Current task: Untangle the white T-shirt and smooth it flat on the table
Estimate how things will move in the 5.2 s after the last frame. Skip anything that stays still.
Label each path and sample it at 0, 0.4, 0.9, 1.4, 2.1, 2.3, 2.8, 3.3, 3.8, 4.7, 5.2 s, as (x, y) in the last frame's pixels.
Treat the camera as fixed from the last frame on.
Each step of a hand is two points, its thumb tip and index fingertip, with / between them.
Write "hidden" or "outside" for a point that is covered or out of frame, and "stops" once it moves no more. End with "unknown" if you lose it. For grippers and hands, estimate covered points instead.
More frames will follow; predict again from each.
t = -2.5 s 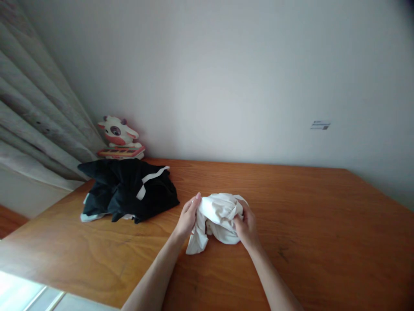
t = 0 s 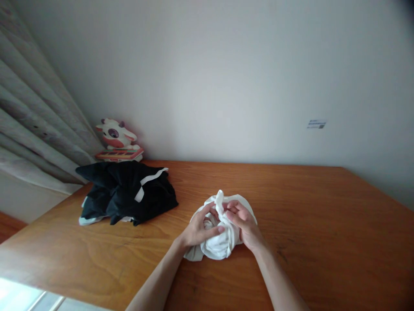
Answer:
white T-shirt with dark print: (222, 226) (222, 230) (217, 223) (213, 216) (219, 218) stops
left hand: (223, 228)/(221, 211) (223, 225)/(221, 216) (205, 202)/(203, 215) (184, 193)/(183, 205) (213, 215)/(210, 206) (214, 216)/(214, 207) (207, 204)/(207, 212) (209, 204)/(210, 210) (212, 207)/(212, 214) (214, 209)/(211, 219) (212, 207)/(210, 214)
right hand: (230, 212)/(231, 209) (222, 222)/(219, 219) (218, 222)/(220, 216) (218, 221)/(219, 213) (219, 214)/(222, 204) (219, 216)/(218, 203) (221, 215)/(218, 204) (220, 216)/(218, 207) (218, 219)/(218, 207) (217, 218)/(218, 208) (220, 214)/(219, 208)

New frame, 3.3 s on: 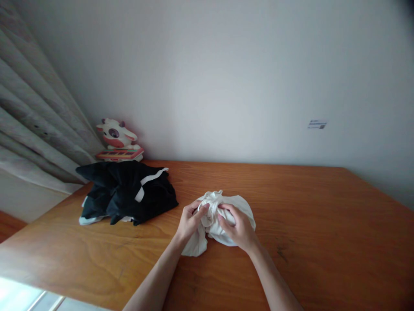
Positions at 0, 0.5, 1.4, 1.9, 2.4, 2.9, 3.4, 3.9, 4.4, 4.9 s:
left hand: (209, 205)/(210, 210) (212, 208)/(212, 214) (214, 209)/(211, 219) (212, 208)/(210, 214) (208, 211)/(207, 211) (206, 214)/(206, 213) (207, 214)/(205, 215) (207, 214)/(206, 215) (208, 213)/(208, 211) (204, 213)/(204, 207)

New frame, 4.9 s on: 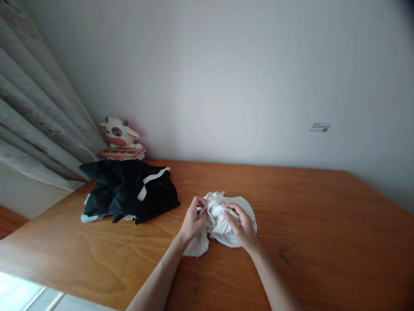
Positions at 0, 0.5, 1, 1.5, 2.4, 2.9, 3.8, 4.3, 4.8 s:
white T-shirt with dark print: (220, 220) (220, 220) (221, 220) (220, 220) (220, 220) (220, 221) (213, 216) (228, 221) (221, 202)
left hand: (206, 213)/(207, 207) (206, 211)/(210, 210) (206, 211)/(211, 212) (212, 211)/(213, 208) (216, 211)/(214, 210) (219, 215)/(215, 206) (203, 202)/(201, 190) (215, 212)/(215, 202) (197, 201)/(192, 196)

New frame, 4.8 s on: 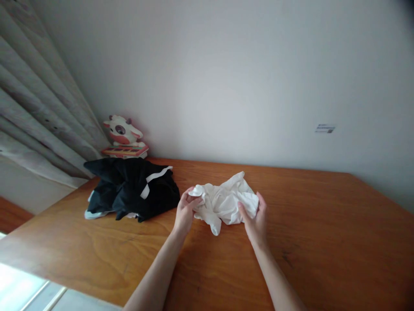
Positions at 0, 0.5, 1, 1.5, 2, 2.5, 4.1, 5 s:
white T-shirt with dark print: (224, 202) (229, 204) (238, 209) (240, 209) (236, 210) (233, 218) (226, 214) (216, 206)
left hand: (200, 201)/(194, 195) (222, 218)/(223, 220) (217, 215)/(211, 205) (222, 224)/(218, 209) (209, 205)/(210, 206) (193, 196)/(193, 197) (208, 203)/(208, 203) (221, 215)/(221, 210)
right hand: (240, 203)/(254, 193) (222, 219)/(222, 218) (255, 201)/(248, 199) (268, 201)/(259, 199) (246, 200)/(243, 198) (268, 198)/(254, 199) (264, 203)/(265, 198) (230, 212)/(232, 212)

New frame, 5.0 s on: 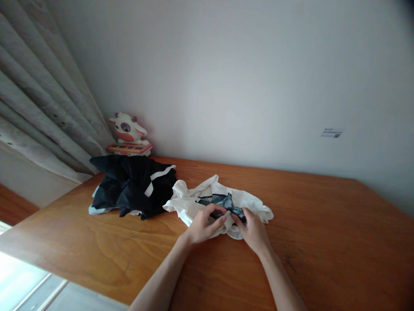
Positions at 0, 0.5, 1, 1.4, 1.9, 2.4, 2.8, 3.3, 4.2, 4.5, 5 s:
white T-shirt with dark print: (220, 207) (235, 208) (232, 214) (231, 219) (232, 220) (232, 221) (231, 224) stops
left hand: (225, 216)/(226, 211) (215, 218)/(225, 217) (204, 195)/(205, 201) (217, 219)/(213, 228) (221, 218)/(214, 228) (227, 232)/(222, 216) (213, 222)/(215, 217) (218, 232)/(217, 224) (218, 232)/(219, 224) (217, 232)/(220, 223) (220, 230)/(219, 222)
right hand: (234, 214)/(235, 214) (269, 202)/(266, 205) (259, 207)/(251, 230) (231, 219)/(236, 205) (234, 213)/(233, 216) (235, 214)/(236, 212) (233, 214)/(234, 216) (232, 225)/(228, 218) (237, 225)/(223, 207) (237, 226)/(225, 216) (235, 223)/(227, 217)

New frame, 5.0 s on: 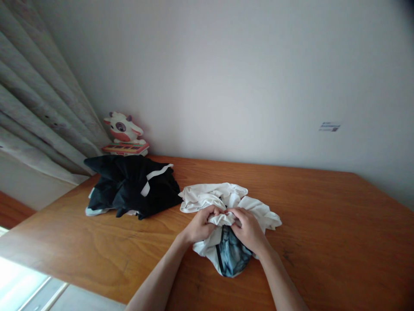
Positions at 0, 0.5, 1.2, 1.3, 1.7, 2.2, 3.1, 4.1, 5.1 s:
left hand: (216, 228)/(215, 220) (215, 229)/(217, 221) (219, 222)/(216, 216) (220, 219)/(216, 212) (224, 228)/(224, 219) (217, 219)/(220, 214) (210, 199)/(214, 203) (211, 200)/(212, 212) (200, 194)/(206, 203)
right hand: (232, 220)/(224, 214) (234, 221)/(224, 213) (232, 217)/(227, 211) (233, 215)/(229, 209) (242, 208)/(244, 204) (244, 206)/(249, 206) (234, 208)/(237, 208) (233, 212)/(237, 215) (237, 213)/(236, 215)

